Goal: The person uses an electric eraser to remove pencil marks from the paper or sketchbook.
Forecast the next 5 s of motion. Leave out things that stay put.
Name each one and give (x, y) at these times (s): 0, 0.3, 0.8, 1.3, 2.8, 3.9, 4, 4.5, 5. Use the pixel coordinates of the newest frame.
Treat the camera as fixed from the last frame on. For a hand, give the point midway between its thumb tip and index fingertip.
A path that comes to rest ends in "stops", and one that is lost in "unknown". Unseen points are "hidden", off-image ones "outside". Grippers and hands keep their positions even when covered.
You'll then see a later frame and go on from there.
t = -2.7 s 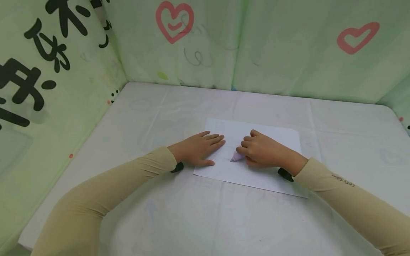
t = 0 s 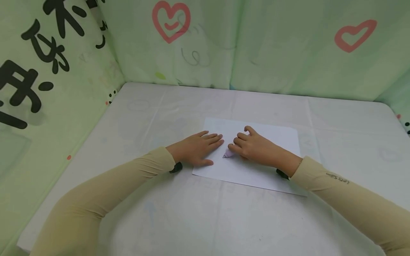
light purple electric eraser: (229, 153) (229, 153) (231, 151) (232, 152) (234, 151) (235, 152) (238, 154) stops
right hand: (241, 148) (240, 148) (241, 146) (241, 145) (245, 145) (246, 147) (249, 148) stops

